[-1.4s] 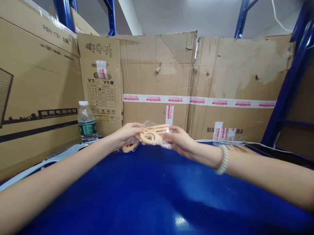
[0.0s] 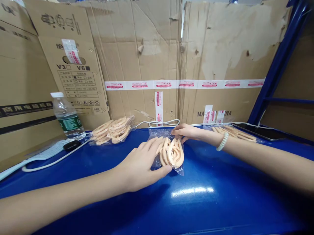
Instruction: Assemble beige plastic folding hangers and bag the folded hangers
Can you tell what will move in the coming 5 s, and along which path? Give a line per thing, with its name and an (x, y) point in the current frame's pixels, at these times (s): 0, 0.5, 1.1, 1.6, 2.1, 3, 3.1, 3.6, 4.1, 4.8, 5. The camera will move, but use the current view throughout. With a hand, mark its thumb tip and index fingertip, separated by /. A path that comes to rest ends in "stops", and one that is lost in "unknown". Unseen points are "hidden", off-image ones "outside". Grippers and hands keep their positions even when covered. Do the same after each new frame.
clear plastic bag: (167, 151) (166, 164) (159, 165) (161, 168) (159, 166) (161, 166) (161, 166) (161, 168) (161, 168) (155, 163) (155, 163)
bunch of beige folded hangers: (169, 153) (159, 166) (153, 167) (152, 168) (154, 166) (153, 167) (154, 167) (153, 166) (153, 163) (154, 148) (157, 145)
left hand: (171, 167)/(166, 141) (158, 169)/(168, 147) (140, 152)/(140, 137) (137, 158)/(142, 146) (135, 156)/(140, 146) (134, 156)/(140, 147) (134, 155)/(140, 147) (131, 151)/(134, 144) (128, 149)/(130, 141) (130, 142)/(130, 151) (133, 146)/(129, 155)
right hand: (170, 133)/(171, 135) (183, 156)/(179, 134) (168, 149)/(158, 148) (143, 165)/(157, 159) (146, 164)/(155, 157) (149, 170)/(154, 156) (152, 168)/(153, 156) (151, 163)/(151, 152) (151, 157)/(154, 148) (160, 133)/(163, 134) (163, 129)/(166, 131)

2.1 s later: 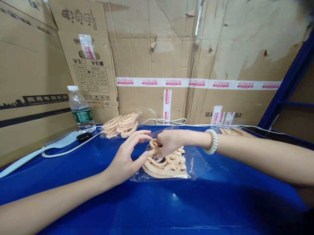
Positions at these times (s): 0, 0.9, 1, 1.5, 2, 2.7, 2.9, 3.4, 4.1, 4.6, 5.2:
clear plastic bag: (169, 162) (170, 162) (170, 162) (170, 163) (170, 163) (164, 158) (165, 158) (164, 153) (137, 100) (137, 105) (136, 113)
bunch of beige folded hangers: (164, 161) (163, 162) (165, 162) (163, 161) (163, 158) (165, 144) (168, 141) (196, 107) (191, 138) (163, 137) (166, 135)
left hand: (148, 150)/(153, 141) (147, 150)/(152, 142) (147, 149)/(153, 141) (143, 145)/(147, 138) (141, 143)/(142, 136) (144, 136)/(143, 144) (147, 140)/(143, 149) (143, 137)/(140, 142) (112, 100)/(111, 101) unknown
right hand: (157, 158)/(164, 153) (160, 165)/(163, 152) (162, 163)/(162, 152) (161, 159)/(159, 148) (160, 152)/(162, 145) (171, 130)/(173, 131) (174, 127)/(176, 128) (201, 98)/(207, 103) (192, 127)/(192, 128) (167, 131)/(163, 127) (178, 138)/(174, 131)

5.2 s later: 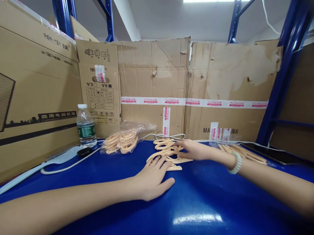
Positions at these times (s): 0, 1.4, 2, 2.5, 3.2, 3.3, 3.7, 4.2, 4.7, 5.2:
bunch of beige folded hangers: (166, 151) (168, 145) stops
beige folding hanger: hidden (167, 177) (163, 164) (170, 176) (163, 208) (162, 209) (161, 209) (160, 184) (164, 184) (168, 186)
small beige hanger extension piece: hidden hidden (180, 154) (202, 160) (204, 184) (205, 188) (204, 194) (198, 145) (194, 162) (192, 163)
left hand: (174, 181)/(175, 165) (168, 165)/(170, 171) (157, 154)/(158, 158) (172, 174)/(167, 175) (178, 182)/(180, 190) (177, 184)/(177, 190) (175, 184)/(173, 194) (168, 164)/(173, 163) (167, 166)/(172, 159) (175, 167)/(174, 171)
right hand: (177, 155)/(173, 147) (185, 189)/(183, 190) (188, 160)/(193, 165) (186, 175)/(187, 172) (186, 183)/(180, 186) (188, 184)/(180, 188) (188, 188)/(180, 193) (194, 160)/(192, 141) (194, 172)/(193, 148) (180, 207)/(173, 201)

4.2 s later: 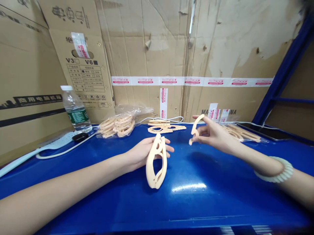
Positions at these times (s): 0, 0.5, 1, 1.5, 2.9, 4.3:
beige folding hanger: (156, 162) (161, 162) (164, 164) (166, 159) (158, 151) (159, 157)
small beige hanger extension piece: (196, 124) (191, 142) stops
curved beige hanger arm: hidden hidden hidden (190, 151) (188, 142) (188, 142)
beige hanger hook: hidden hidden hidden (172, 156) (166, 149) (170, 173)
left hand: (165, 144)/(169, 143) (164, 146)/(169, 139) (171, 146)/(170, 150) (170, 145)/(167, 153) (159, 138)/(161, 145) (165, 145)/(171, 139)
right hand: (191, 139)/(190, 121) (190, 150)/(190, 129) (176, 181)/(169, 176) (187, 167)/(181, 173) (194, 154)/(196, 152) (187, 149)/(179, 142)

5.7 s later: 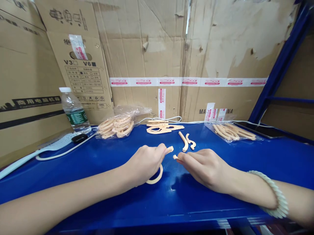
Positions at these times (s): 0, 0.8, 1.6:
beige folding hanger: (155, 166) (154, 158) (167, 167)
small beige hanger extension piece: (177, 157) (192, 142) hidden
beige hanger hook: (156, 177) (164, 155) hidden
left hand: (170, 154)/(162, 161) (159, 135)/(156, 140) (173, 169)/(171, 170)
right hand: (181, 160)/(185, 169) (197, 139)/(186, 141) (177, 175)/(178, 168)

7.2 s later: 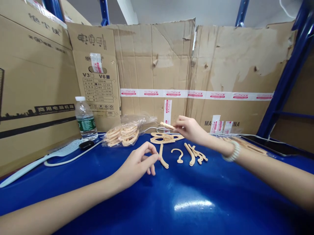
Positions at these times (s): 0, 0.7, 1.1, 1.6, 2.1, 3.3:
beige folding hanger: (168, 126) (165, 162) (167, 172) (160, 193) (154, 208) (161, 175)
small beige hanger extension piece: hidden hidden (193, 155) (208, 173) (212, 202) (204, 152)
left hand: (160, 155)/(157, 157) (169, 164)/(161, 161) (165, 161)/(160, 168) (176, 181)/(171, 178) (172, 182)/(174, 193) (165, 157)/(168, 153)
right hand: (174, 128)/(173, 130) (190, 164)/(191, 166) (193, 157)/(196, 162) (186, 176)/(194, 172) (188, 190)/(178, 190) (209, 157)/(199, 146)

